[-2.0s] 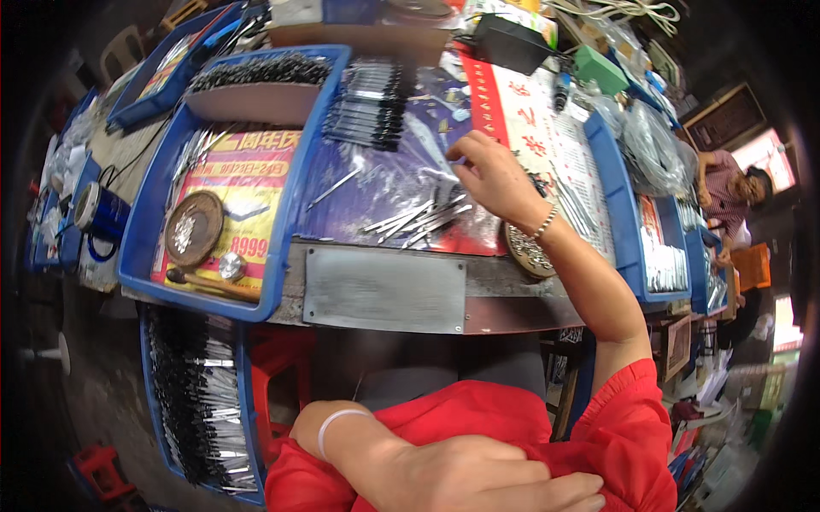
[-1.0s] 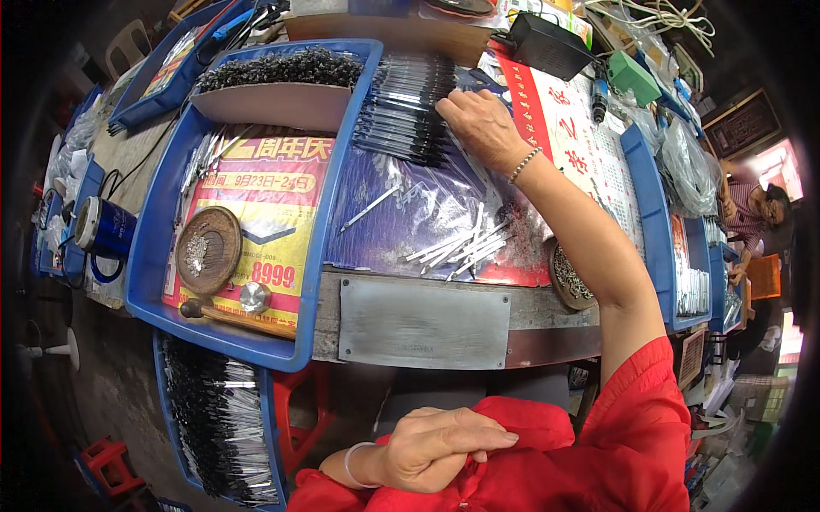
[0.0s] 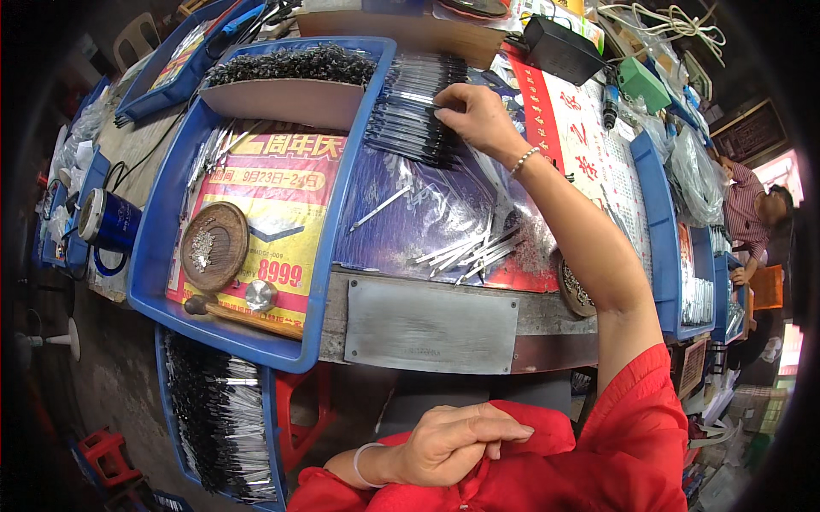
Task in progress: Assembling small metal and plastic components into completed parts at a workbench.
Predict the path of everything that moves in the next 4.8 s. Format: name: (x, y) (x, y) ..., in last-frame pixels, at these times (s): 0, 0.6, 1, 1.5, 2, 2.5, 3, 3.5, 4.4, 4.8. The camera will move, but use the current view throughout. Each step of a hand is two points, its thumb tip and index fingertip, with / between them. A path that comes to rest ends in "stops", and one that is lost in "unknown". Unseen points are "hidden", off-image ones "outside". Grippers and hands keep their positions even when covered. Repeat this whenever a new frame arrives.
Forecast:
clear pen with black cap: (420, 101) (469, 274) (445, 318) (450, 320) (447, 324) (416, 319) (374, 326) (414, 335) (458, 360) (467, 358)
yellow-handled screwdriver: hidden hidden hidden hidden hidden hidden hidden hidden (719, 229) (658, 204)
left hand: (475, 433)/(517, 430) (457, 361)/(454, 298) (438, 335)/(445, 301) (441, 337)/(450, 305) (438, 341)/(447, 309) (415, 329)/(420, 300) (379, 324)/(384, 311) (412, 325)/(420, 323) (456, 355)/(466, 354) (463, 355)/(477, 352)
right hand: (442, 111)/(442, 100) (502, 248)/(487, 239) (448, 141)/(447, 134) (429, 118)/(432, 111) (441, 115)/(443, 108) (668, 195)/(668, 192) (652, 221)/(653, 221) (640, 200)/(641, 212) (722, 240)/(711, 234) (677, 205)/(656, 201)

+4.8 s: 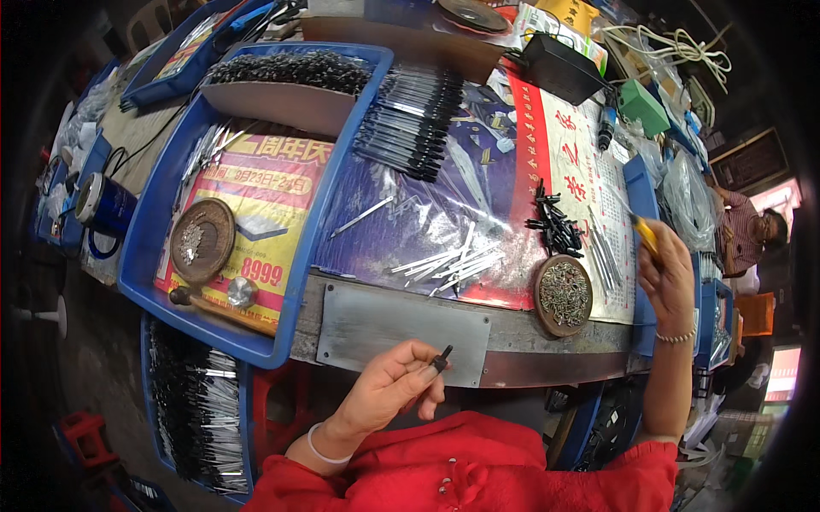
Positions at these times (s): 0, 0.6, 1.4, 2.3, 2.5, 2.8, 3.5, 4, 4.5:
clear pen with black cap: (433, 370) (437, 368) (416, 360) (427, 374) (448, 386) (473, 403) (502, 443) (468, 456) (474, 448)
yellow-handled screwdriver: (642, 228) (440, 128) (518, 253) (687, 277) (642, 227) hidden hidden hidden hidden
left hand: (429, 367)/(444, 364) (431, 367)/(448, 364) (420, 349)/(435, 340) (416, 354)/(437, 344) (443, 369)/(458, 361) (466, 386)/(484, 378) (510, 437)/(510, 425) (469, 437)/(484, 436) (469, 431)/(491, 441)
right hand: (662, 229)/(640, 225) (453, 124)/(455, 127) (548, 260)/(531, 247) (691, 287)/(689, 279) (648, 236)/(647, 237) (643, 217)/(642, 218) (515, 415)/(492, 419) (508, 434)/(494, 413) (524, 435)/(514, 430)

